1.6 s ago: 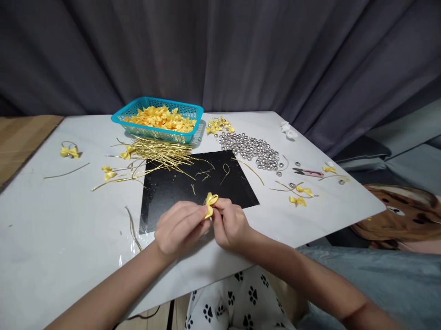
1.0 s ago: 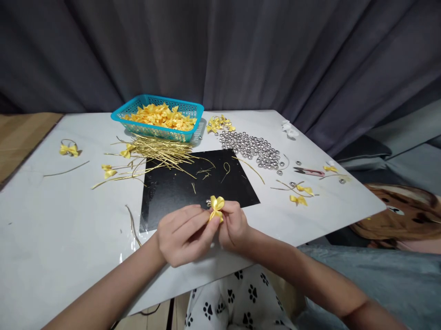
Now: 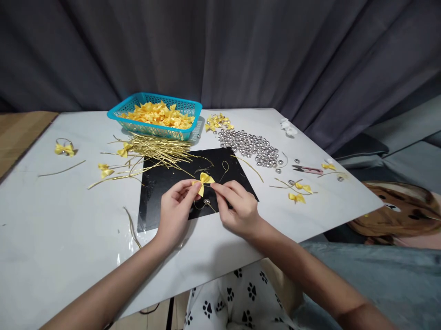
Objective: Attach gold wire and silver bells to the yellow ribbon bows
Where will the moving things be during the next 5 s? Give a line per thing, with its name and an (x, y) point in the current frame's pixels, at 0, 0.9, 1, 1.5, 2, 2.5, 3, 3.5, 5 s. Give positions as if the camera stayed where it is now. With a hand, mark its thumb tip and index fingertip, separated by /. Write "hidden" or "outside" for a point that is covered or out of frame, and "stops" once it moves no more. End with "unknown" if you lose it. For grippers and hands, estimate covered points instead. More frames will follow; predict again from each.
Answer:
yellow ribbon bow with silver bell: (204, 182) (207, 189) (207, 190) (206, 189) (207, 190) (207, 190) (208, 190) (208, 191) (209, 193)
left hand: (203, 184)/(201, 185) (206, 190)/(205, 192) (207, 189)/(205, 193) (206, 190)/(203, 194) (206, 190)/(203, 195) (205, 191)/(204, 195) (206, 191)/(204, 195) (206, 190)/(205, 195) (205, 202)/(207, 199)

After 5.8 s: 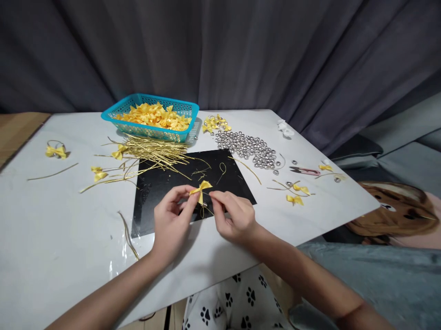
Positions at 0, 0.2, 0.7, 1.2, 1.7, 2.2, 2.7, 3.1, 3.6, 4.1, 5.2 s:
yellow ribbon bow with silver bell: (201, 190) (203, 192) (204, 192) (203, 192) (205, 195) (209, 201) (210, 201) (206, 197) (204, 198) (208, 198) (204, 195)
left hand: (198, 194)/(197, 193) (202, 193)/(198, 192) (203, 196)/(198, 194) (203, 195)/(200, 193) (200, 204)/(200, 201) (200, 212)/(207, 211) (204, 215)/(215, 212) (199, 207)/(206, 203) (199, 208)/(200, 196) (199, 207)/(209, 200) (197, 201)/(203, 199)

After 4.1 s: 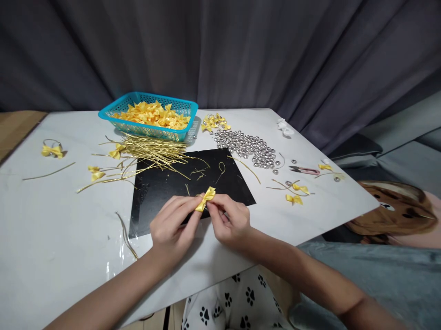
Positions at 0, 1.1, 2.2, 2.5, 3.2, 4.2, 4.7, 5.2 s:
left hand: (197, 207)/(208, 200) (195, 201)/(202, 199) (211, 201)/(211, 209) (211, 202)/(212, 205) (211, 202)/(212, 206) (212, 203)/(211, 209) (201, 200)/(204, 200) (196, 206)/(206, 199)
right hand: (211, 204)/(204, 204) (216, 203)/(205, 203) (218, 201)/(210, 205) (217, 193)/(211, 199) (218, 194)/(210, 199) (213, 198)/(204, 202) (217, 201)/(211, 205) (220, 202)/(207, 200)

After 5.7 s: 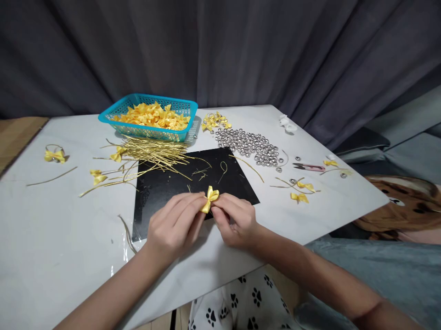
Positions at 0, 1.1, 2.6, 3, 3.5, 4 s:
left hand: (199, 208)/(207, 201) (208, 213)/(212, 212) (206, 209)/(203, 215) (206, 210)/(204, 214) (205, 207)/(203, 212) (202, 205)/(204, 206)
right hand: (216, 208)/(207, 210) (209, 193)/(208, 198) (211, 192)/(212, 197) (209, 200)/(210, 204) (209, 201)/(208, 205) (205, 187)/(207, 190)

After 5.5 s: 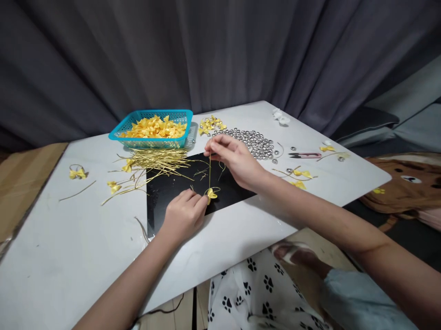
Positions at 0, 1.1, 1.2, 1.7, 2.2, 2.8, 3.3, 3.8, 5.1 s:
yellow ribbon bow with silver bell: (210, 194) (212, 194) (212, 193) (209, 194) (205, 191) (205, 190) (206, 192) (206, 187) (202, 185)
sewing needle with yellow thread: (210, 147) (290, 17) outside (267, 91) hidden hidden hidden hidden hidden
left hand: (206, 200)/(207, 205) (205, 198)/(205, 203) (205, 198)/(206, 202) (206, 199)/(206, 201) (206, 189)/(205, 198) (204, 189)/(204, 199) (204, 188)/(205, 199) (208, 189)/(205, 194) (204, 185)/(202, 191)
right hand: (211, 143)/(213, 148) (300, 35)/(328, 14) (313, 30)/(339, 3) (270, 104)/(294, 105) (204, 192)/(215, 196) (214, 201)/(205, 200) (205, 185)/(211, 189) (203, 191)/(210, 193) (261, 171)/(258, 160)

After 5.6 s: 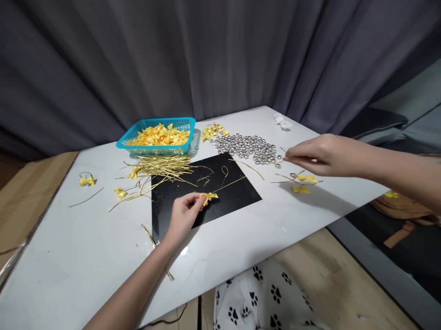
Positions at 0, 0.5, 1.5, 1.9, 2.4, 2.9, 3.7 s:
right hand: (286, 157)/(299, 164) (275, 158)/(285, 165) (210, 194)/(214, 196) (212, 189)/(218, 193) (209, 200)/(212, 201) (210, 200)/(211, 202) (213, 193)/(207, 183)

